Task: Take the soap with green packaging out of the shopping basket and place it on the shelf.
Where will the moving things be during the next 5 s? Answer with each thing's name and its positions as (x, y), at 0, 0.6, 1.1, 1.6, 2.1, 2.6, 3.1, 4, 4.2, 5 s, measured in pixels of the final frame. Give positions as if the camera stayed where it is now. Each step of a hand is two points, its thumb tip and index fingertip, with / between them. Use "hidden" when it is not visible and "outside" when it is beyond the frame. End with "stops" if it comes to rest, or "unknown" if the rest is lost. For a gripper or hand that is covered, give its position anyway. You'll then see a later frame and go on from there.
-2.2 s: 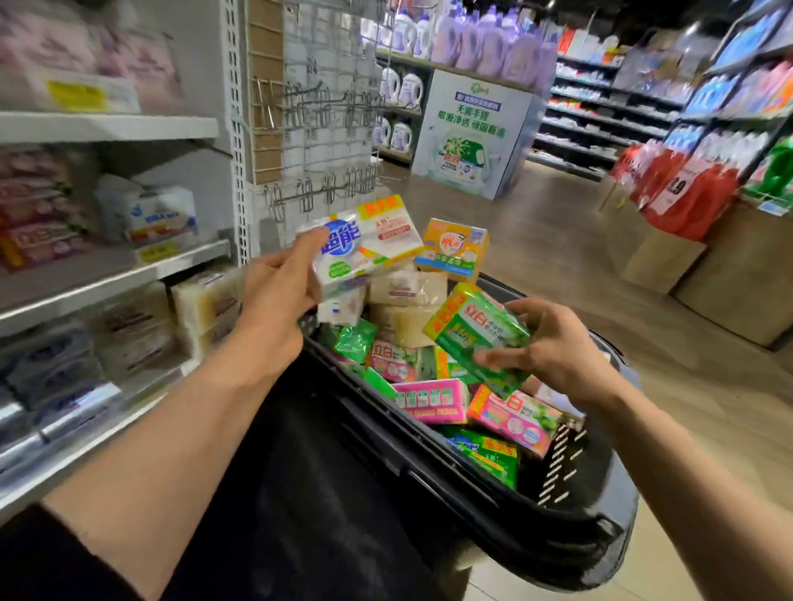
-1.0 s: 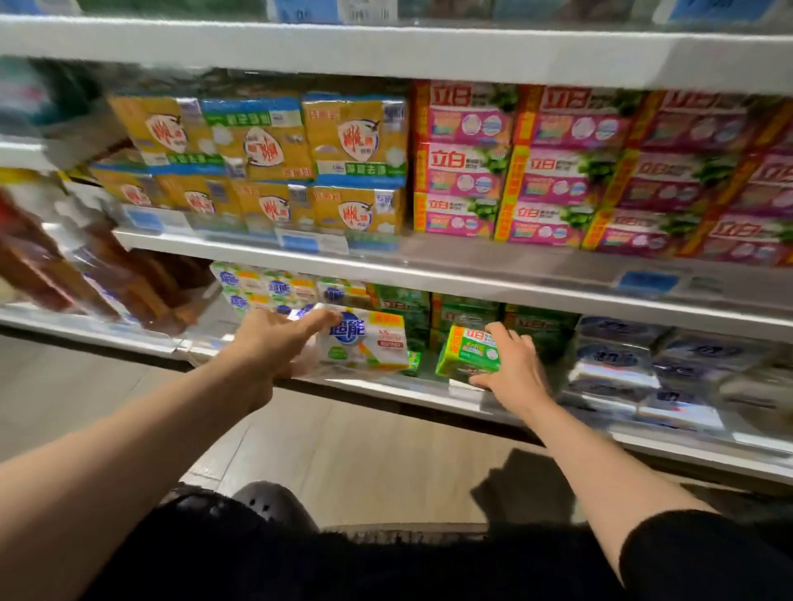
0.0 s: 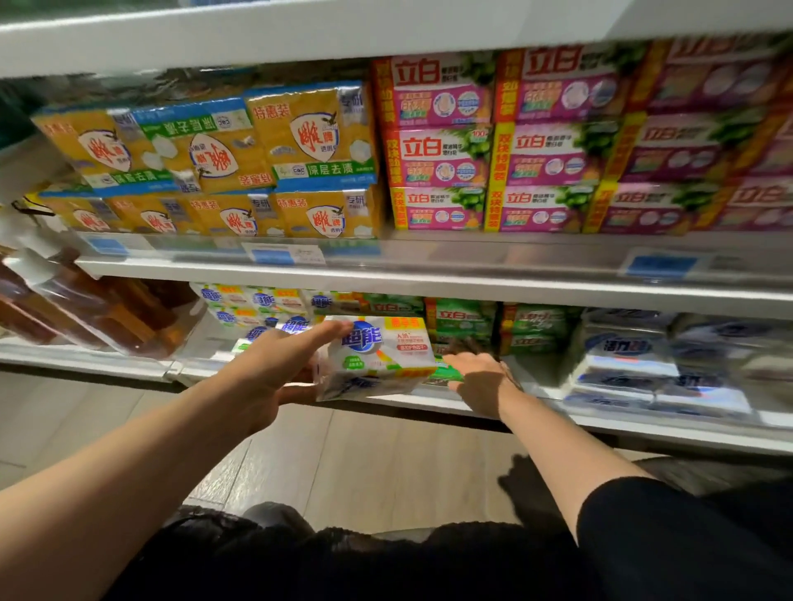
green soap pack: (444, 371) (414, 388) (367, 417) stops
white soap pack with blue logo and orange stripe: (375, 356) (526, 421) (464, 373) (326, 338) (206, 327) (230, 330) (214, 338) (234, 332) (233, 333) (242, 332)
left hand: (353, 323)/(344, 343) (513, 402)/(505, 387) (335, 348)/(349, 334) (201, 363)/(196, 317) (209, 395)/(187, 352) (234, 393)/(212, 349) (241, 396)/(214, 350) (250, 386)/(226, 342) (247, 384)/(230, 347) (243, 394)/(227, 352)
right hand: (448, 378)/(443, 353) (561, 434)/(535, 404) (473, 403)/(489, 363) (335, 375)/(350, 323) (219, 353)/(224, 307) (227, 303)/(241, 319) (208, 339)/(209, 314) (231, 347)/(239, 321) (233, 357)/(245, 318) (301, 365)/(318, 331)

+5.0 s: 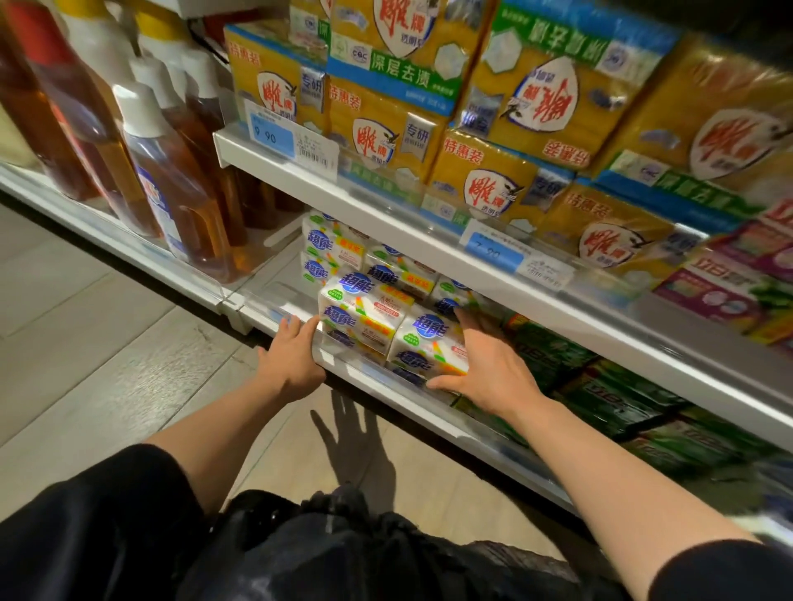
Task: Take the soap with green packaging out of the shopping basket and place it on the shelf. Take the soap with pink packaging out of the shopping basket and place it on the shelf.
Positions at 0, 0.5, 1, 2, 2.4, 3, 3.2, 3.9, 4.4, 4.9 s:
left hand: (321, 374)/(315, 315) (629, 443)/(615, 400) unknown
right hand: (426, 380)/(456, 348) outside unknown

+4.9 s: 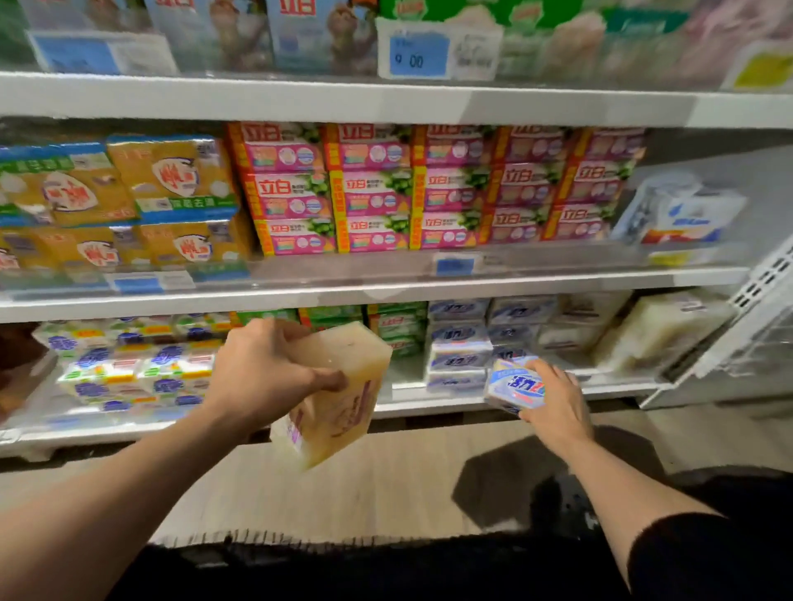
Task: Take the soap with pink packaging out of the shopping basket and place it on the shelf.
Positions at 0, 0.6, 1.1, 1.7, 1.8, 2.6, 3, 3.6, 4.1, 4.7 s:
translucent beige soap pack: (335, 392) (417, 388) (446, 380) (514, 360) (526, 359) (586, 342) (586, 340) (574, 352) stops
pale blue and white soap pack: (517, 385) (507, 352) (510, 343) stops
left hand: (350, 376)/(312, 330) (425, 372)/(399, 346) (447, 353)/(425, 337) (538, 325)/(506, 329) (544, 328)/(513, 334) (492, 364)/(502, 330) (485, 373)/(500, 327) (489, 377)/(502, 325) (489, 379)/(503, 326) (599, 334)/(596, 285)
right hand: (527, 417)/(525, 371) (525, 359)/(522, 331) (525, 335)/(540, 340) (503, 372)/(568, 296) (521, 383)/(577, 326) (607, 318)/(619, 342) (590, 325)/(605, 348) (649, 321)/(681, 351) (642, 339)/(672, 350) outside

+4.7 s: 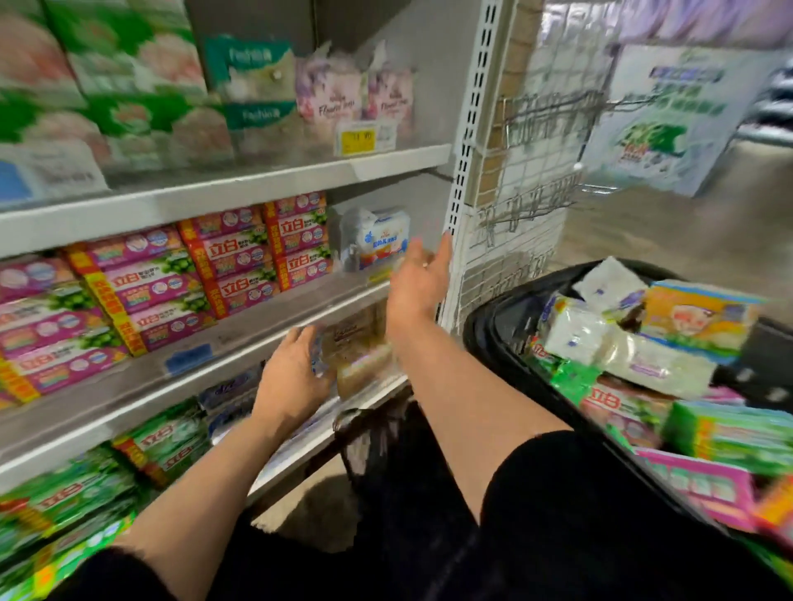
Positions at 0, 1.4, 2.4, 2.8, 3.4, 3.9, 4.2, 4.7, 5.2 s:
orange and blue soap pack: (698, 320) (708, 312) (392, 253) outside hidden hidden hidden hidden hidden
white soap pack with blue logo and orange stripe: (575, 332) (589, 331) (242, 293) hidden hidden hidden hidden hidden hidden
left hand: (336, 369)/(321, 328) (578, 352)/(603, 302) (268, 346)/(214, 276) outside unknown
right hand: (413, 238)/(445, 229) (683, 321)/(746, 297) (397, 255)/(425, 200) outside unknown

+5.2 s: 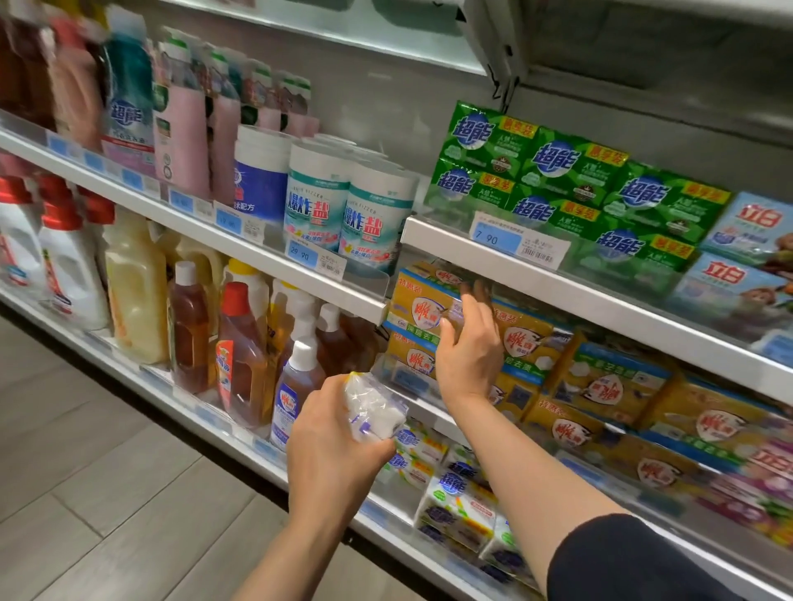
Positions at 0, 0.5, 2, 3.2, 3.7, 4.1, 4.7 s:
white soap pack with blue logo and orange stripe: (373, 406) (373, 412) (738, 579) outside (392, 508) (365, 457) (390, 488)
left hand: (390, 441)/(370, 388) (390, 445)/(368, 394) outside outside (365, 551)/(367, 487) (362, 522)/(347, 467) (360, 561)/(363, 491)
right hand: (441, 322)/(456, 294) (460, 360)/(425, 326) outside/(710, 524) outside (393, 524)/(392, 513) (371, 480)/(375, 453) (405, 491)/(414, 492)

